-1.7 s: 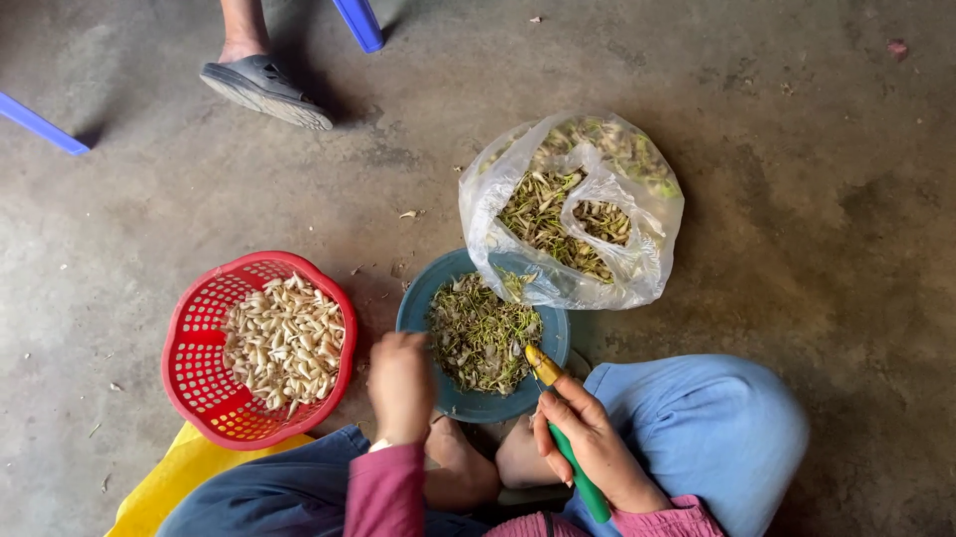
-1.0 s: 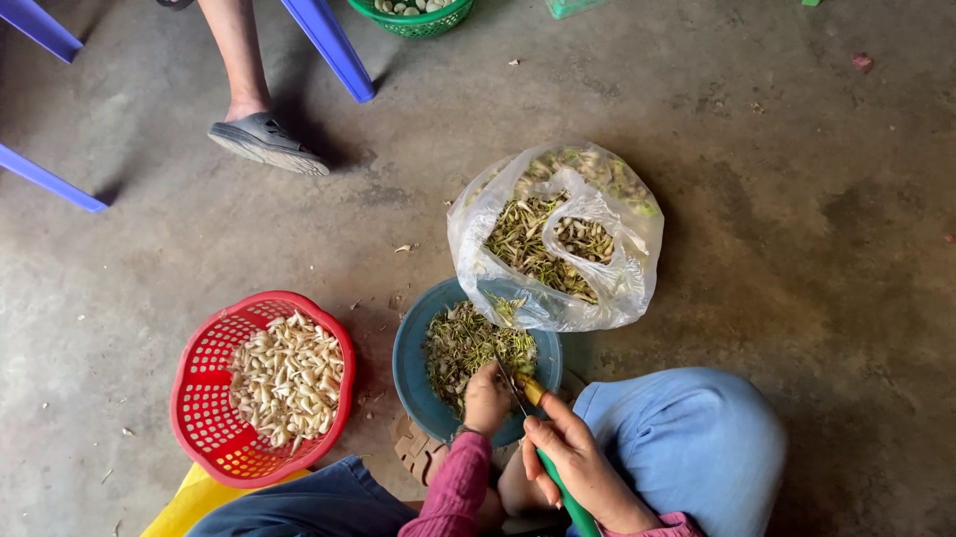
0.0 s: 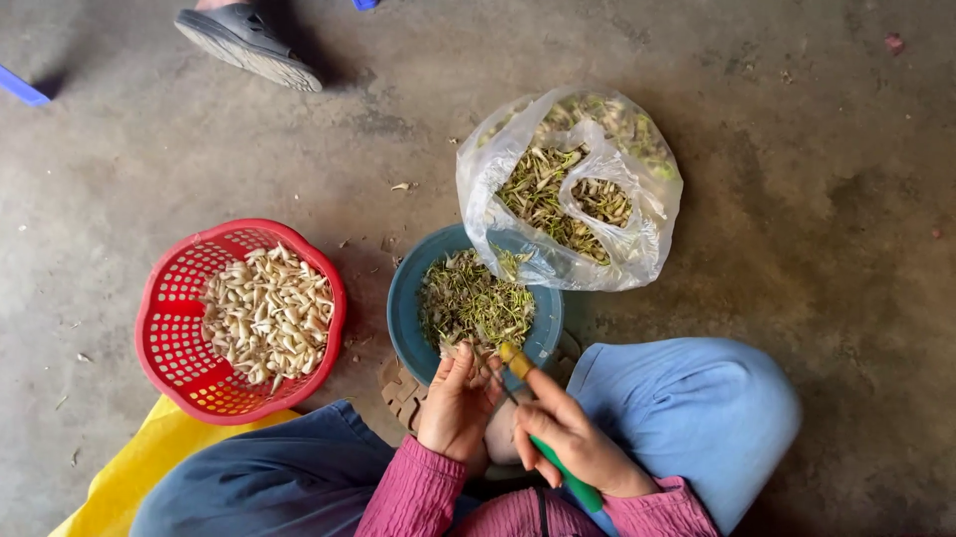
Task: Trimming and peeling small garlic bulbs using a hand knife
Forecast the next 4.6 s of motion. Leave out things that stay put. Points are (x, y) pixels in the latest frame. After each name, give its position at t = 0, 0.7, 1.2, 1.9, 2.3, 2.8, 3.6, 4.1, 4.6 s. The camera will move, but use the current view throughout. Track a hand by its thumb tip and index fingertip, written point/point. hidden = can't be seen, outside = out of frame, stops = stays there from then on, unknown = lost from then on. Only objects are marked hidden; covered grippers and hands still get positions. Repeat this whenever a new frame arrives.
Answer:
green-handled knife: (541, 443) (552, 442) (554, 440) (560, 426) (538, 431) (541, 428) (530, 436) (542, 444) (537, 439)
small garlic bulb: (466, 355) (495, 369) (498, 371) (498, 370) (490, 362) hidden hidden hidden hidden
left hand: (462, 352)/(470, 345) (486, 380)/(493, 362) (491, 387)/(491, 368) (482, 375)/(493, 367) (478, 366)/(480, 358) (449, 413)/(458, 385) (501, 420)/(507, 410) (469, 379)/(471, 364) (486, 393)/(478, 382)
right hand: (520, 409)/(502, 350) (538, 412)/(510, 369) (542, 409)/(513, 365) (551, 388)/(528, 355) (527, 409)/(509, 359) (528, 400)/(513, 364) (519, 413)/(495, 377) (527, 418)/(503, 363) (528, 420)/(497, 380)

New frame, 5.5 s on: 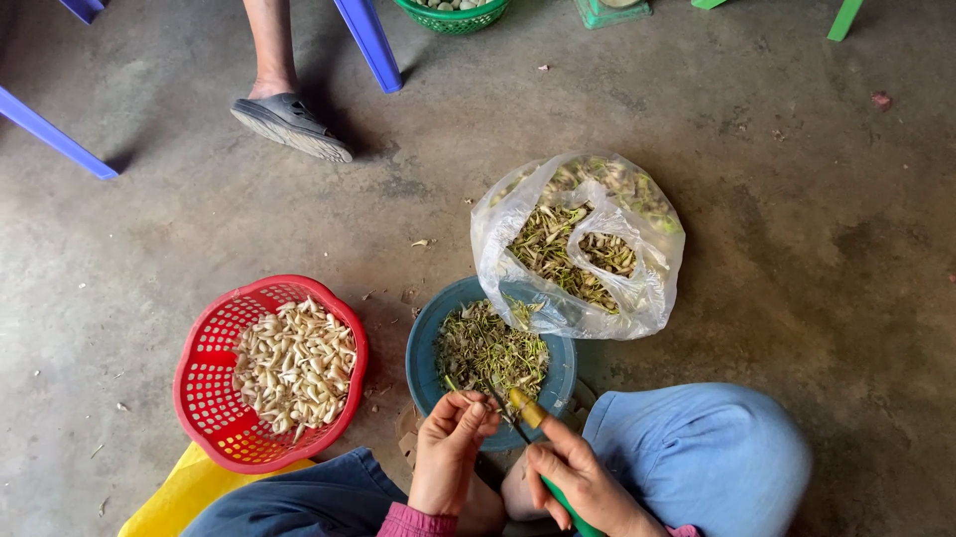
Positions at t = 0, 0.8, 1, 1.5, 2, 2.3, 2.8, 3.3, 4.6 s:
green-handled knife: (542, 470) (551, 469) (544, 473) (546, 476) (552, 468) (575, 468) (607, 452) (589, 456) (564, 463)
small garlic bulb: hidden hidden hidden hidden hidden hidden hidden (480, 357) (520, 399)
left hand: (477, 410)/(479, 402) (485, 416)/(488, 407) (487, 418)/(488, 409) (493, 418)/(491, 409) (485, 453)/(492, 427) (424, 380)/(435, 365) (442, 367)/(446, 358) (487, 365)/(482, 348) (521, 418)/(512, 406)
right hand: (533, 448)/(514, 399) (545, 446)/(512, 416) (535, 454)/(509, 409) (535, 455)/(514, 404) (537, 433)/(523, 395) (563, 434)/(535, 400) (589, 419)/(562, 384) (572, 422)/(546, 387) (556, 440)/(531, 391)

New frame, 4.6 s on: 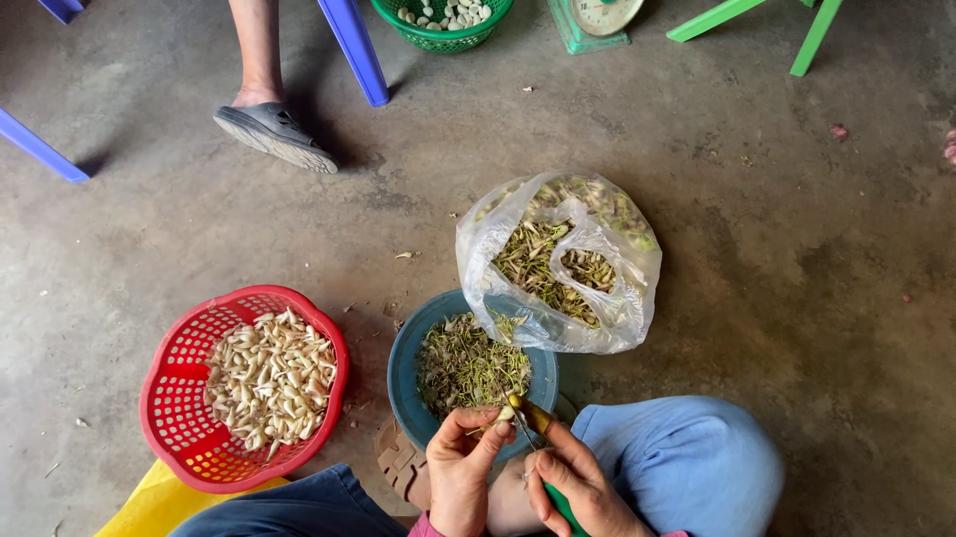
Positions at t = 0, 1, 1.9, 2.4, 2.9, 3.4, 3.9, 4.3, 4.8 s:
green-handled knife: (547, 477) (553, 469) (534, 462) (535, 462) (534, 470) (526, 466) (529, 469) (540, 477) (519, 467)
small garlic bulb: (503, 413) (512, 415) (493, 415) (496, 417) (495, 417) (493, 410) (495, 416) (499, 416) (465, 406)
left hand: (504, 433)/(495, 421) (498, 430)/(504, 419) (481, 420)/(488, 425) (485, 423)/(491, 432) (489, 423)/(493, 413) (488, 427)/(490, 406) (494, 427)/(488, 407) (491, 423)/(490, 406) (483, 433)/(479, 434)
right hand: (539, 454)/(515, 405) (545, 438)/(527, 400) (528, 459)/(514, 415) (529, 456)/(516, 414) (529, 457)/(511, 409) (519, 464)/(506, 420) (525, 458)/(506, 409) (536, 453)/(507, 412) (511, 467)/(497, 419)

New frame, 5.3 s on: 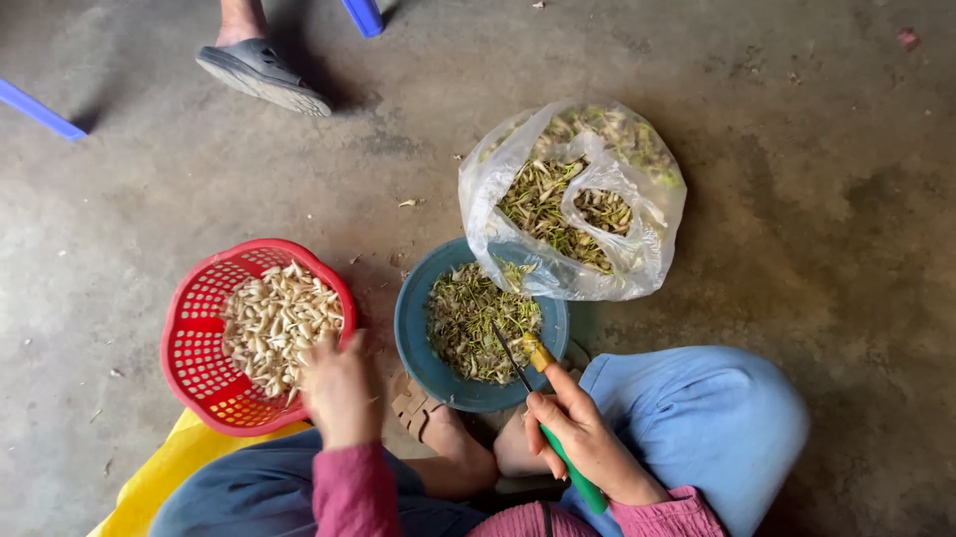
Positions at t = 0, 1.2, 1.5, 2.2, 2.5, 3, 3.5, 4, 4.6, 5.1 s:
green-handled knife: (547, 428) (553, 420) (556, 426) (553, 421) (554, 431) (552, 440) (607, 426) (608, 420) (575, 428) (549, 430)
small garlic bulb: hidden hidden (474, 337) (505, 366) (506, 370) (503, 374) hidden hidden hidden hidden
left hand: (347, 366)/(355, 336) (465, 361)/(466, 365) (484, 342)/(479, 327) (493, 375)/(489, 364) (494, 379)/(490, 369) (499, 376)/(505, 379) (490, 363)/(489, 361) (502, 396)/(493, 377) (489, 347)/(498, 350) (509, 388)/(507, 368)
right hand: (535, 401)/(519, 359) (541, 400)/(523, 359) (542, 398)/(521, 361) (550, 407)/(517, 367) (550, 411)/(517, 367) (542, 416)/(513, 384) (594, 393)/(564, 358) (591, 389)/(560, 355) (558, 402)/(539, 351) (537, 406)/(525, 361)

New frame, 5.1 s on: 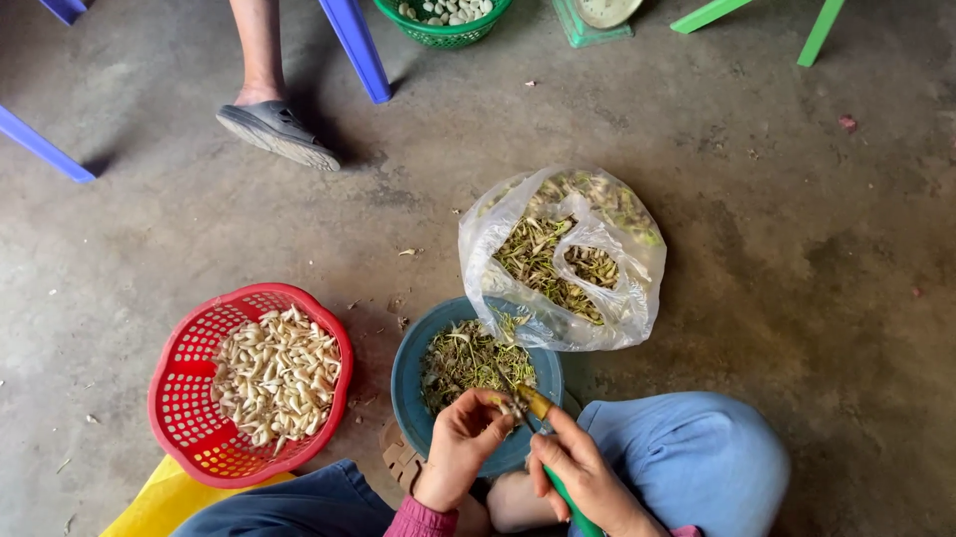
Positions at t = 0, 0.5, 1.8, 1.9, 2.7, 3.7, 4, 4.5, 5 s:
left hand: (508, 425)/(506, 405) (487, 410)/(491, 402) (505, 421)/(506, 410) (501, 419)/(505, 406) (498, 416)/(502, 411) (491, 415)/(493, 406) (489, 415)/(492, 403) (491, 415)/(493, 402) (490, 416)/(491, 393)
right hand: (537, 441)/(524, 398) (535, 451)/(511, 408) (555, 429)/(538, 390) (547, 443)/(536, 390) (532, 456)/(531, 398) (548, 446)/(526, 426) (560, 428)/(538, 392) (549, 450)/(519, 410) (542, 456)/(516, 416)

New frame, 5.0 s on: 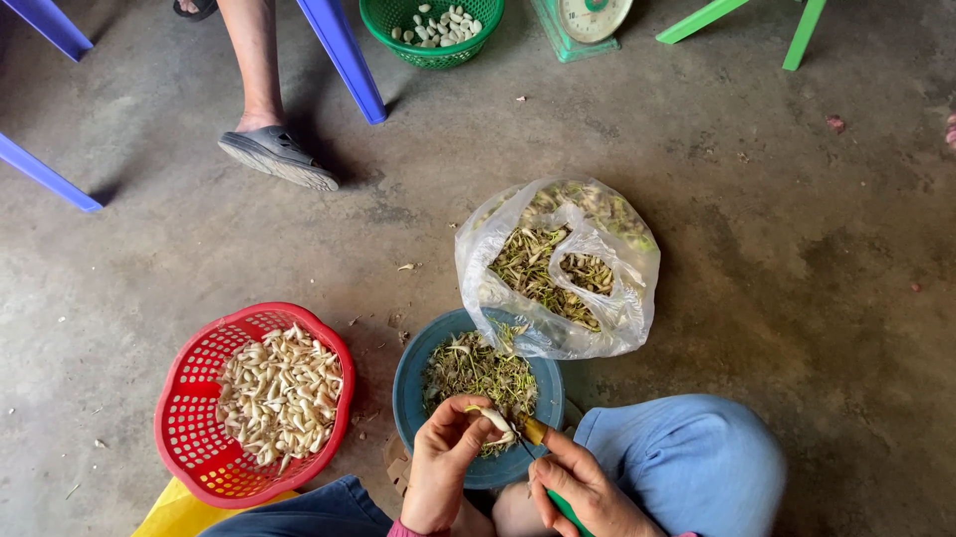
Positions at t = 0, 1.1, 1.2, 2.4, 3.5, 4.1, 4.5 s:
green-handled knife: (544, 482) (533, 468) (543, 476) (560, 465) (542, 470) (542, 475) (551, 474)
small garlic bulb: hidden hidden hidden hidden (484, 415) (502, 425) (498, 422)
left hand: (487, 426)/(488, 403) (493, 449)/(492, 436) (493, 454)/(498, 435) (504, 419)/(502, 409) (474, 420)/(487, 380) (496, 437)/(499, 418) (494, 437)/(494, 419)
right hand: (540, 464)/(513, 425) (522, 465)/(509, 421) (526, 455)/(515, 413) (550, 437)/(532, 400) (533, 452)/(515, 418) (535, 454)/(511, 420) (541, 452)/(514, 417)

